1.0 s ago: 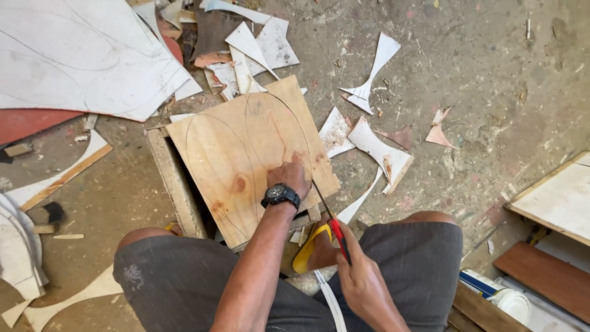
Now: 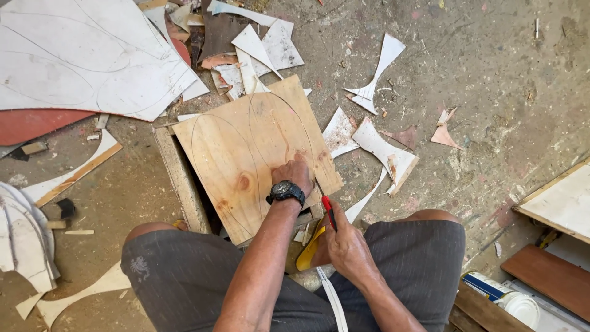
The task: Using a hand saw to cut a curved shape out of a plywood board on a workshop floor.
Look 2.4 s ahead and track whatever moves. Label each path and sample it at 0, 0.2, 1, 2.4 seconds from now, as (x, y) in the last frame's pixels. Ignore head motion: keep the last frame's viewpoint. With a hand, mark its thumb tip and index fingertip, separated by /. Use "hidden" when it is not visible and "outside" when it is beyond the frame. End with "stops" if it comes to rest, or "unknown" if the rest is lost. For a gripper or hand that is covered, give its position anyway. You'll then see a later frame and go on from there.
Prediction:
hand saw with red and black handle: (325, 200) (327, 202) (341, 235) (327, 206)
right hand: (332, 228)/(331, 198) (335, 231)/(334, 200) (350, 271)/(351, 239) (335, 233)/(334, 205)

